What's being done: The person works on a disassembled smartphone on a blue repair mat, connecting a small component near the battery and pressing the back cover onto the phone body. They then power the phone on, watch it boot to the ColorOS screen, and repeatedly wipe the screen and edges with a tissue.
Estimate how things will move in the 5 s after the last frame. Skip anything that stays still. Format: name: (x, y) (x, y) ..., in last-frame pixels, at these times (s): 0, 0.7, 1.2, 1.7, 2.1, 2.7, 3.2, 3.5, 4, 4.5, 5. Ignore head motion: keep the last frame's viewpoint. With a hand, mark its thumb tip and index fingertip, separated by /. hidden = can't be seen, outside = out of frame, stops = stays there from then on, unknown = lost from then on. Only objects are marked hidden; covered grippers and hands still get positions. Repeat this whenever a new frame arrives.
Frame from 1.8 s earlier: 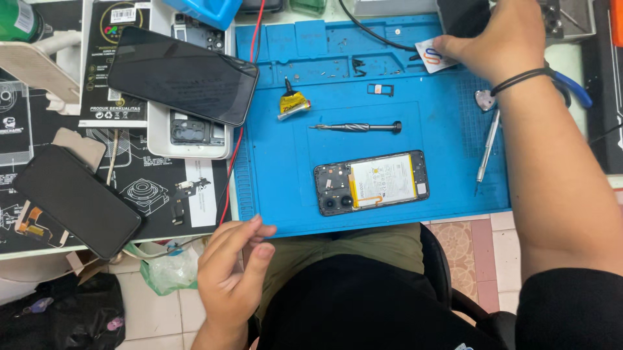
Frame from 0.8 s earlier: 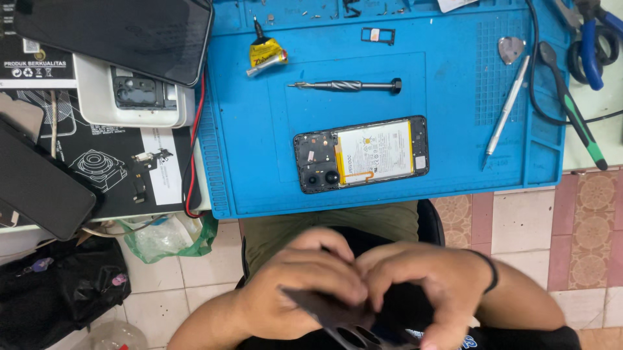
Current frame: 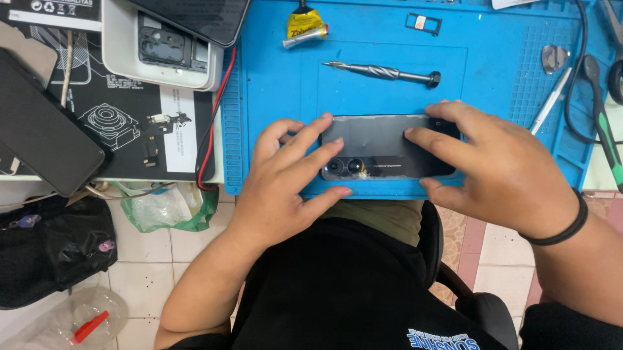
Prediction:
left hand: (345, 195)/(339, 142) (340, 179)/(344, 149) (350, 178)/(352, 151) (357, 177)/(354, 148) (351, 171)/(352, 147) (367, 172)/(368, 146) (370, 170)/(374, 133) (375, 174)/(376, 134) (378, 174)/(377, 137) (427, 190)/(425, 136) (436, 188)/(426, 128)
right hand: (428, 185)/(413, 134) (424, 178)/(405, 133) (411, 185)/(386, 152) (391, 187)/(372, 167) (426, 166)/(420, 138) (426, 163)/(439, 121) (439, 174)/(456, 126) (445, 169)/(457, 135) (448, 165)/(456, 130) (441, 169)/(443, 126) (432, 171)/(439, 119)

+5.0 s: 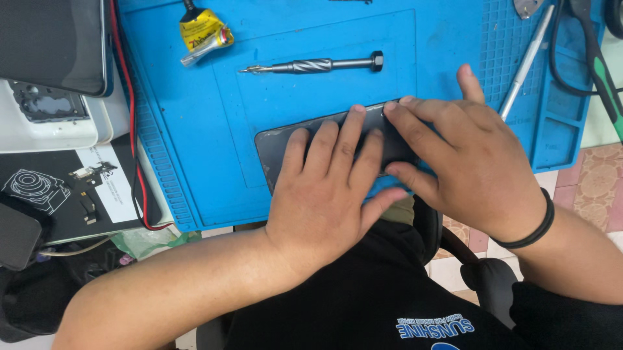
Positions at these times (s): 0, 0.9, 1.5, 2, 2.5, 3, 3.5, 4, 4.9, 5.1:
left hand: (397, 194)/(373, 129) (381, 172)/(375, 113) (355, 185)/(350, 140) (301, 197)/(286, 149) (297, 201)/(287, 151) (312, 201)/(286, 147) (329, 194)/(318, 144) (323, 190)/(323, 148) (315, 181)/(319, 158) (315, 184)/(319, 157)
right hand: (393, 171)/(388, 112) (408, 165)/(408, 121) (394, 176)/(377, 116) (383, 179)/(361, 122) (358, 182)/(341, 131) (343, 179)/(327, 126) (379, 178)/(366, 124) (356, 184)/(357, 137) (349, 208)/(318, 196) (363, 206)/(334, 191)

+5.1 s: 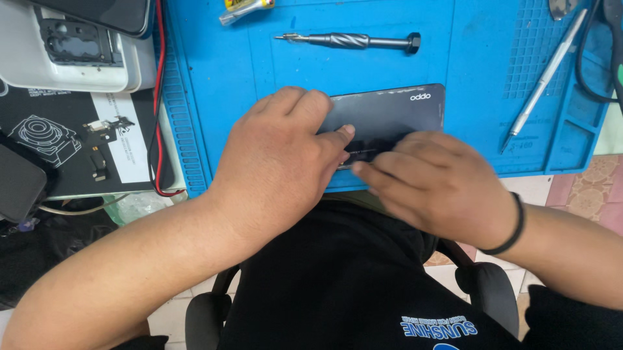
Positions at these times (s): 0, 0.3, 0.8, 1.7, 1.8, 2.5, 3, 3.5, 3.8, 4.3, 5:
left hand: (341, 158)/(348, 131) (347, 162)/(347, 131) (379, 186)/(373, 128) (381, 207)/(373, 128) (382, 210)/(372, 128) (388, 210)/(371, 124) (390, 208)/(371, 124) (385, 213)/(370, 126) (383, 208)/(363, 126) (377, 212)/(361, 127) (360, 217)/(333, 129)
right hand: (382, 188)/(358, 169) (428, 189)/(419, 160) (422, 186)/(440, 147) (395, 171)/(446, 113) (399, 160)/(446, 100) (417, 149)/(415, 96) (429, 147)/(420, 98) (380, 158)/(369, 102) (349, 172)/(337, 104) (388, 167)/(379, 95) (374, 175)/(356, 97)

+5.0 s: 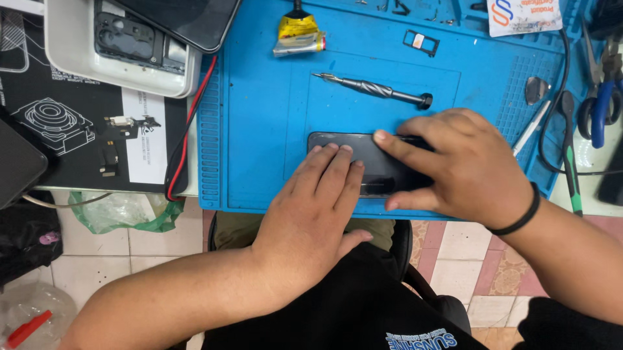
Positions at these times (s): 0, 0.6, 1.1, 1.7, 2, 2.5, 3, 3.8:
black Oppo smartphone: (380, 166) (381, 169) (384, 163) (388, 163) (386, 170) (371, 174) (347, 167) (368, 149)
clear printed screen film: hidden hidden hidden hidden hidden hidden (346, 164) (368, 149)
left hand: (366, 244)/(356, 162) (381, 200)/(375, 160) (376, 192)/(384, 148) (381, 188)/(388, 140) (350, 186)/(363, 142) (360, 215)/(322, 105) (379, 198)/(355, 128) (393, 157)/(375, 99)
right hand: (385, 207)/(379, 138) (389, 194)/(395, 140) (396, 194)/(400, 139) (395, 190)/(399, 134) (392, 208)/(397, 134) (402, 235)/(381, 169) (383, 187)/(355, 173) (400, 173)/(418, 150)

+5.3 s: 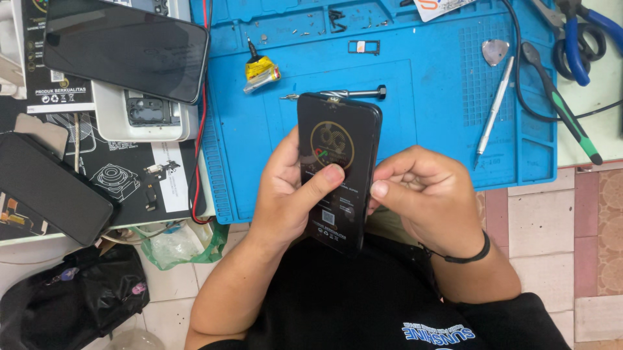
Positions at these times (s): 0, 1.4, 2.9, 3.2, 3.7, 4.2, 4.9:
black Oppo smartphone: (337, 173) (332, 164) (333, 163) (334, 163) (334, 163) (335, 143) (351, 153)
clear printed screen film: (335, 173) (331, 164) (332, 163) (333, 163) (333, 163) (335, 145) (351, 156)
left hand: (338, 169)/(337, 126) (335, 155)/(327, 115) (336, 155)/(328, 115) (336, 155)/(328, 114) (337, 155)/(329, 116) (324, 151)/(319, 111) (331, 169)/(329, 148)
right hand: (377, 187)/(379, 179) (372, 166)/(371, 159) (373, 165)/(372, 159) (374, 166)/(373, 159) (374, 166)/(373, 160) (362, 174)/(359, 150) (373, 170)/(387, 127)

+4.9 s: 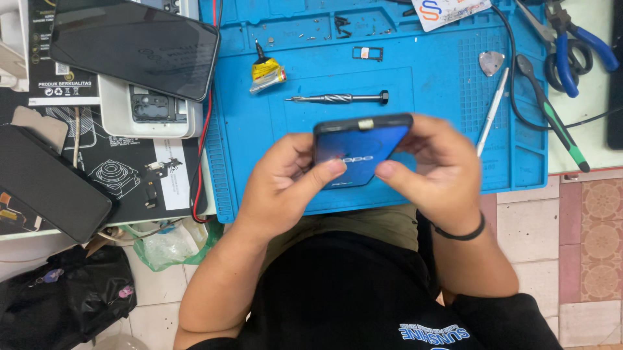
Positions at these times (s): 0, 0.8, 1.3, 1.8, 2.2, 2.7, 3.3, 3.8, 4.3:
black Oppo smartphone: (356, 154) (373, 177) (316, 132) (366, 157) (366, 154) (315, 112) (283, 135) (284, 149) (317, 154)
clear printed screen film: (356, 157) (330, 143) (315, 135) (368, 157) (368, 154) (320, 157) (349, 197) (587, 104) (573, 102)
left hand: (336, 169)/(334, 148) (353, 201)/(351, 157) (328, 158)/(318, 130) (337, 193)/(343, 169) (344, 187)/(346, 170) (311, 163)/(304, 128) (287, 148)/(274, 123) (293, 167)/(271, 124) (328, 184)/(316, 146)
right hand: (377, 170)/(392, 129) (370, 190)/(386, 164) (357, 178)/(359, 149) (403, 128)/(409, 91) (399, 110)/(420, 108) (332, 189)/(345, 182) (394, 239)/(399, 229) outside (375, 156)/(363, 128)

